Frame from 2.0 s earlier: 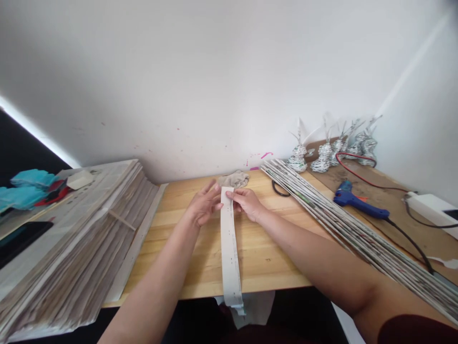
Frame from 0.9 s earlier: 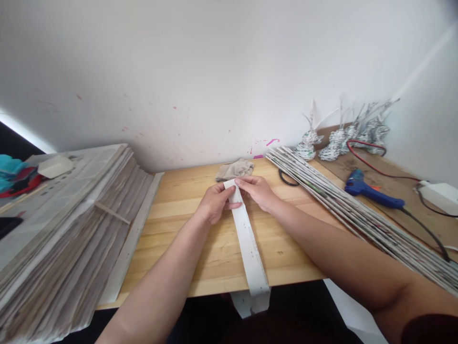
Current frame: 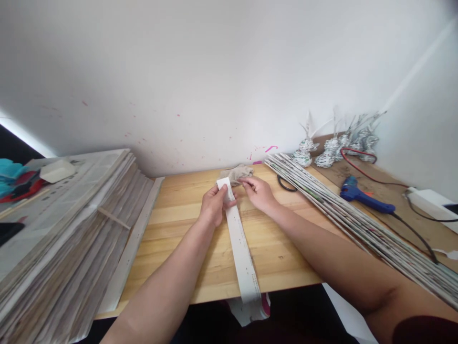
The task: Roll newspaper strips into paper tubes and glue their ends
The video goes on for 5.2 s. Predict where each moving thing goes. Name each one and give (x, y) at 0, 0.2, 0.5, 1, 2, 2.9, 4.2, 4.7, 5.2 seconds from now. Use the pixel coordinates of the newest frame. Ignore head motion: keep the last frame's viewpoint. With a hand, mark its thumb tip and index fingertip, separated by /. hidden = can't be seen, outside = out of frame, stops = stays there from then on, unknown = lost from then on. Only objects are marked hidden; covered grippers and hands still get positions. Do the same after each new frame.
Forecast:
white newspaper strip: (240, 245) (241, 244) (241, 247) (241, 247) (240, 247) (237, 248) (231, 248) stops
left hand: (228, 185)/(230, 186) (229, 184)/(232, 185) (233, 184)/(234, 186) (235, 185)/(237, 187) (238, 187)/(241, 190) (245, 192)/(244, 196) (246, 195)/(245, 197) stops
right hand: (244, 183)/(237, 181) (240, 176)/(243, 168) (236, 173)/(242, 179) (245, 174)/(244, 183) (247, 180)/(242, 190) (240, 186)/(242, 191) stops

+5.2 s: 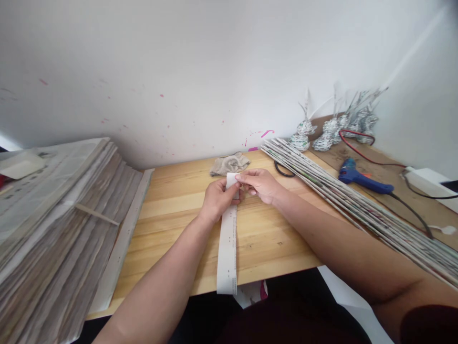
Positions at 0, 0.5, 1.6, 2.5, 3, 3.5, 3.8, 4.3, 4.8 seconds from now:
right hand: (234, 177)/(238, 181) (234, 176)/(240, 180) (232, 175)/(241, 180) (233, 165)/(240, 166) (237, 178)/(239, 185) stops

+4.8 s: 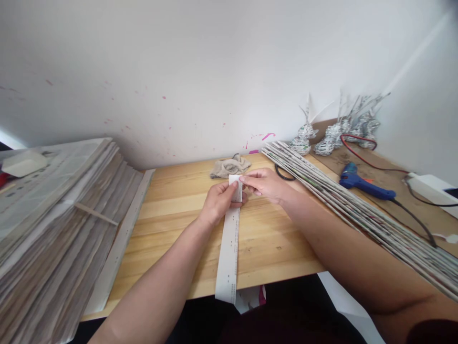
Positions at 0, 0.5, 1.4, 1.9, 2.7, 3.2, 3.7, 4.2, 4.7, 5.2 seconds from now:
left hand: (241, 181)/(245, 189) (245, 184)/(246, 187) (250, 188)/(246, 191) stops

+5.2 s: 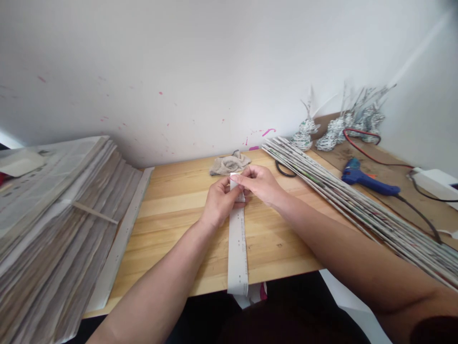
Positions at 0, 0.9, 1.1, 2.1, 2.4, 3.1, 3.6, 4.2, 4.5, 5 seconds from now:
left hand: (248, 184)/(245, 180) (251, 187)/(247, 190) (252, 187)/(249, 188) (252, 188)/(250, 191) (251, 189)/(250, 191) (252, 190)/(254, 194) (253, 189)/(256, 191) (254, 193)/(258, 194) (257, 194)/(259, 196) (261, 196)/(261, 198)

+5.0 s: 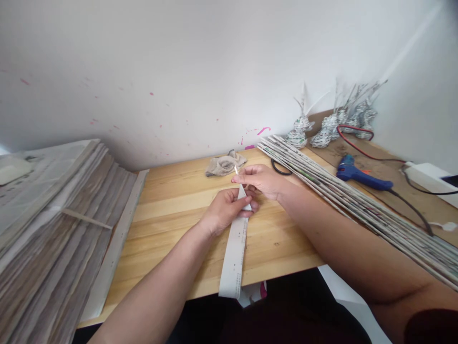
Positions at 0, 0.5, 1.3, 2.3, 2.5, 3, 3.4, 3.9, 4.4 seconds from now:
right hand: (232, 179)/(238, 182) (232, 179)/(242, 181) (234, 174)/(240, 178) (237, 169)/(236, 176) (236, 173)/(238, 175) (233, 174)/(243, 178) (235, 171)/(239, 176) (237, 170)/(237, 178) (235, 175)/(237, 180)

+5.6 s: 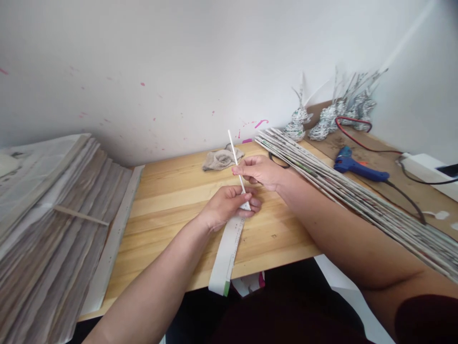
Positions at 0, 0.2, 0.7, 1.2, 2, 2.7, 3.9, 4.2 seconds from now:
white newspaper strip: (235, 222) (236, 222) (235, 220) (236, 218) (242, 210) (245, 209) (242, 198) (238, 195)
left hand: (256, 194)/(258, 195) (257, 194)/(259, 194) (255, 193)/(257, 194) (255, 192)/(257, 193) (256, 194)/(259, 194) (258, 196)/(260, 198) (249, 184)/(255, 184) (245, 180)/(252, 179)
right hand: (232, 167)/(239, 173) (232, 171)/(233, 178) (232, 169)/(241, 173) (232, 169)/(233, 176) (234, 169)/(238, 174) (234, 164)/(241, 170) (235, 160)/(237, 169) (214, 164)/(222, 165)

